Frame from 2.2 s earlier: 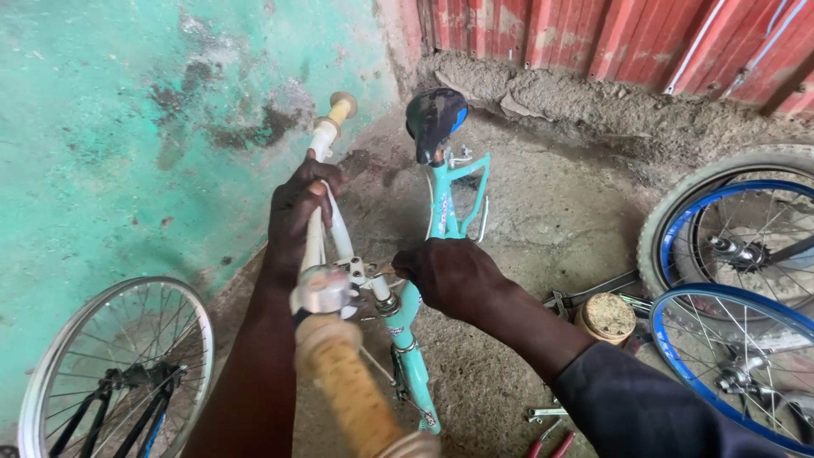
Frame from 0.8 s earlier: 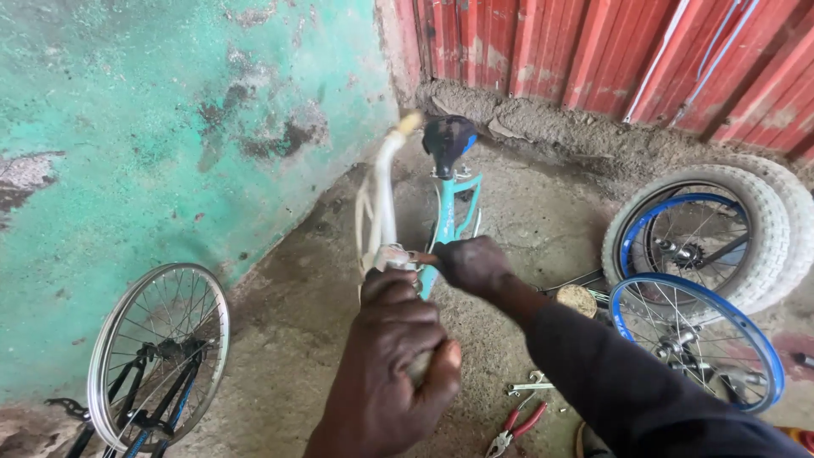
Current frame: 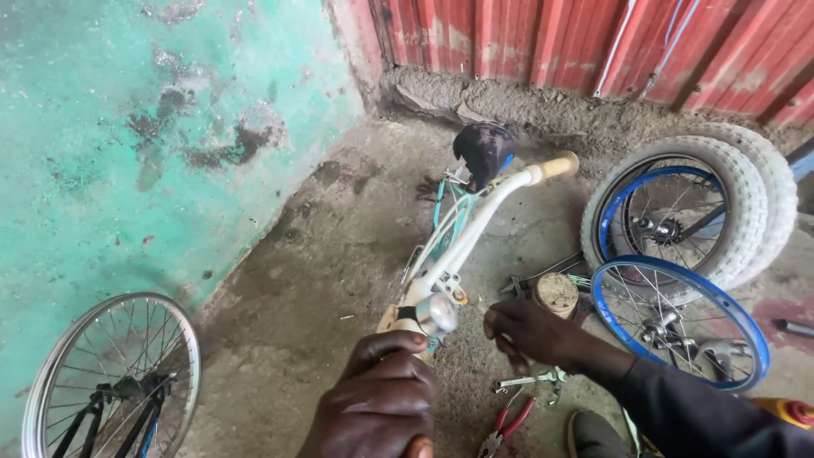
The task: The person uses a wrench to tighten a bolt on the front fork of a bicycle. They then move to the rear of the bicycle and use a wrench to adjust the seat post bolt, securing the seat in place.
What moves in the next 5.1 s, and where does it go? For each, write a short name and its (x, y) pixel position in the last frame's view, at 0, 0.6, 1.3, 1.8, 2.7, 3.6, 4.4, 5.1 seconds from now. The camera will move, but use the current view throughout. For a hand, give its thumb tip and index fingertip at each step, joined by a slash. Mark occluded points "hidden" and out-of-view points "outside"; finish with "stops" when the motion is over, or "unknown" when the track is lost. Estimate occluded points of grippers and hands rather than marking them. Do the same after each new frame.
turquoise child's bicycle frame with white handlebar: (452, 242) (447, 246) (404, 263) (428, 252) (422, 307) (398, 268) (397, 286) (410, 264)
steel ring spanner: (473, 303) (458, 302) (407, 279) (469, 317) (547, 364) stops
left hand: (453, 431)/(423, 455) (423, 425)/(412, 451) (402, 437)/outside (361, 435)/(344, 455) (557, 245)/(534, 223) (284, 227)/(264, 246) (331, 241)/(347, 254) (368, 241)/(367, 254)
right hand: (490, 315)/(495, 339) (467, 308)/(461, 333) (436, 268)/(451, 275) (546, 345)/(539, 324) (605, 257)/(571, 215) (532, 147)/(528, 151) (444, 196)/(436, 218) (453, 192)/(447, 211)

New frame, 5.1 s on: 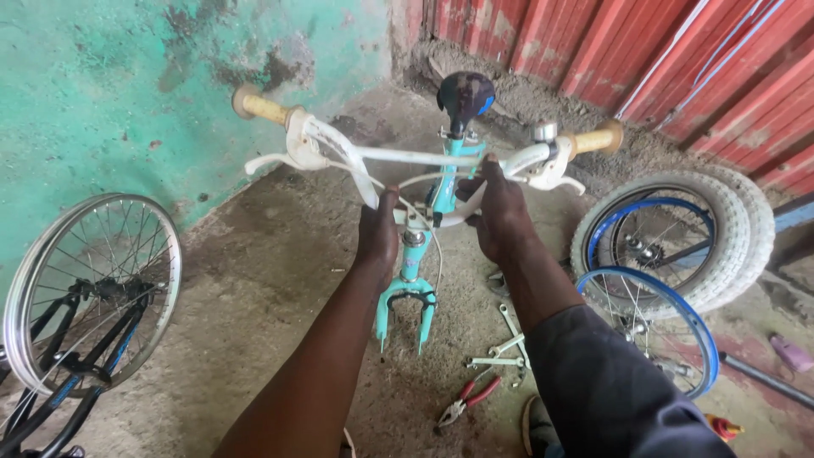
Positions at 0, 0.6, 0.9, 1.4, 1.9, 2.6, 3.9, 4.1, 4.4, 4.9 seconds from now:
left hand: (398, 180)/(386, 198) (365, 297)/(390, 304) (384, 280)/(400, 285) (408, 269)/(435, 278) (407, 283)/(428, 277) (392, 99)/(380, 88) (361, 174)/(339, 166) (363, 169)/(340, 166) (341, 178)/(316, 182) (326, 190)/(294, 199)
right hand: (491, 151)/(475, 172) (498, 160)/(476, 174) (489, 153)/(465, 173) (507, 141)/(502, 151) (532, 150)/(517, 162) (531, 144)/(519, 161) (498, 170)/(498, 180) (493, 175)/(495, 185) (490, 178)/(496, 186) (481, 192)/(482, 195)

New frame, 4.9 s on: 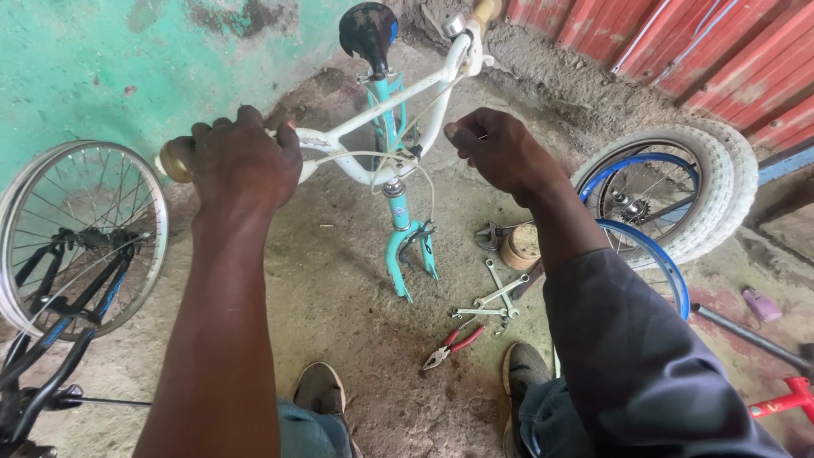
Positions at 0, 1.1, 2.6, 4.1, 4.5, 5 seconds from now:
turquoise child's bicycle frame with white handlebar: (392, 163) (407, 170) stops
steel ring spanner: (504, 289) (504, 289) (504, 289) (490, 292) (485, 302) (482, 302)
silver open-ended wrench: (501, 288) (501, 288) (501, 288) (460, 333) (459, 336) (481, 310)
left hand: (284, 126)/(253, 137) (473, 253)/(487, 243) (452, 368)/(446, 343) (462, 330)/(469, 330) (464, 335)/(465, 332) (469, 306)/(486, 312)
right hand: (453, 130)/(456, 136) (570, 249)/(551, 243) (562, 344)/(559, 343) (502, 306)/(502, 299) (501, 318)/(500, 310) (481, 327)/(491, 329)

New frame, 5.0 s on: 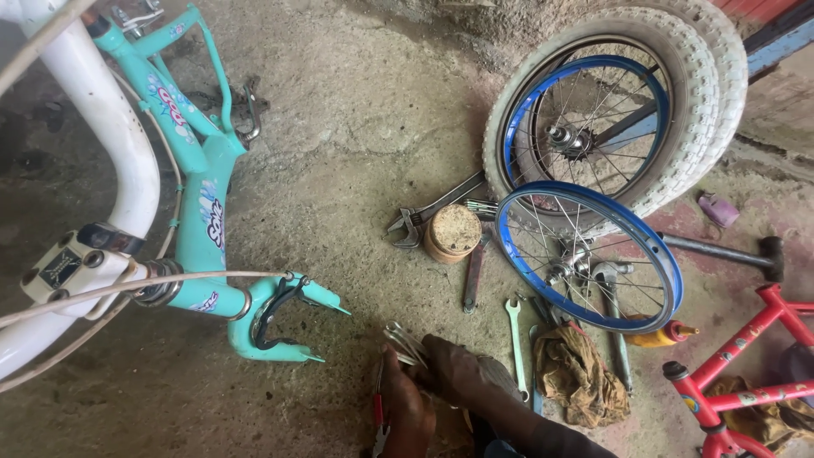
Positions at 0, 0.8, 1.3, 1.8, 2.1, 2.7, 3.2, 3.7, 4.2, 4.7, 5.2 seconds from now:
turquoise child's bicycle frame with white handlebar: (203, 204) (203, 204) (203, 204) (203, 204) (203, 204) (203, 204) (203, 204) (138, 259) (154, 295) (173, 285) (166, 300)
steel ring spanner: (404, 341) (529, 305) (529, 305) (529, 305) (529, 305) (529, 305) (529, 305) hidden hidden hidden hidden
silver open-ended wrench: (404, 356) (506, 311) (505, 319) stops
small silver combination wrench: (407, 351) (502, 328) stops
red-handled pliers: (379, 413) (411, 392) (446, 418) (434, 423) stops
left hand: (389, 350)/(415, 346) (408, 408)/(389, 380) (439, 415)/(421, 402) (409, 387)/(410, 384) (379, 347)/(418, 347) (446, 285)/(432, 285) unknown
right hand: (415, 364)/(428, 360) (498, 338)/(511, 323) (506, 356)/(515, 355) (519, 352)/(518, 357) (471, 365)/(463, 341) (469, 346)/(461, 334) (41, 164)/(38, 167) outside (29, 246)/(10, 386) (387, 437)/(320, 418) (366, 442)/(308, 386)

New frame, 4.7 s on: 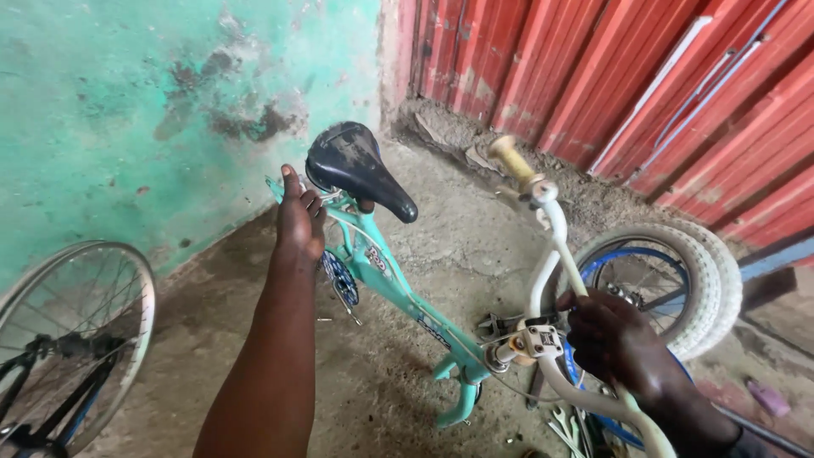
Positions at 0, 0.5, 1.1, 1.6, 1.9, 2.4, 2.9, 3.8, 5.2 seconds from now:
turquoise child's bicycle frame with white handlebar: (410, 303) (409, 307) (440, 250) (451, 249) (452, 250) (459, 267) (457, 267) (440, 282) (434, 260)
left hand: (281, 173)/(311, 182) (281, 143)/(310, 150) (334, 199)/(345, 203) (377, 205)/(370, 227) (362, 255)/(364, 269) (334, 257)/(339, 278) (414, 270)/(392, 257) (340, 312)/(338, 313) (369, 353)/(354, 335)
right hand: (580, 305)/(555, 308) (579, 299)/(554, 299) (585, 173)/(577, 165) (444, 202)/(455, 197) (396, 226)/(403, 232) (403, 268)/(415, 268) (412, 276)/(414, 274) (409, 245)/(416, 235) (515, 192)/(531, 181)

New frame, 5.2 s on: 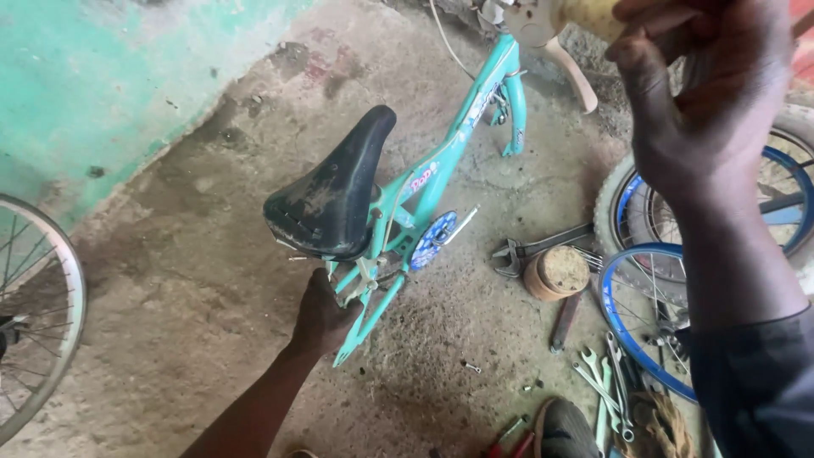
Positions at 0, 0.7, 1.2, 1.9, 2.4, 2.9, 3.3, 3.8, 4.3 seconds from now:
steel ring spanner: (618, 375) (618, 375) (618, 375) (618, 375) (618, 375) (515, 338) (452, 315) (393, 304) (387, 312)
left hand: (356, 302)/(335, 280) (359, 302)/(330, 271) (358, 298)/(335, 270) (364, 310)/(325, 277) (365, 337)/(332, 325) (344, 309)/(310, 294) (363, 302)/(327, 279) stops
right hand: (613, 39)/(663, 5) (611, 59)/(657, 4) (595, 65)/outside (617, 188)/(627, 164) (636, 388)/(634, 388) (593, 412)/(591, 404) (458, 311)/(448, 310) (416, 298)/(407, 292) (411, 306)/(387, 293)

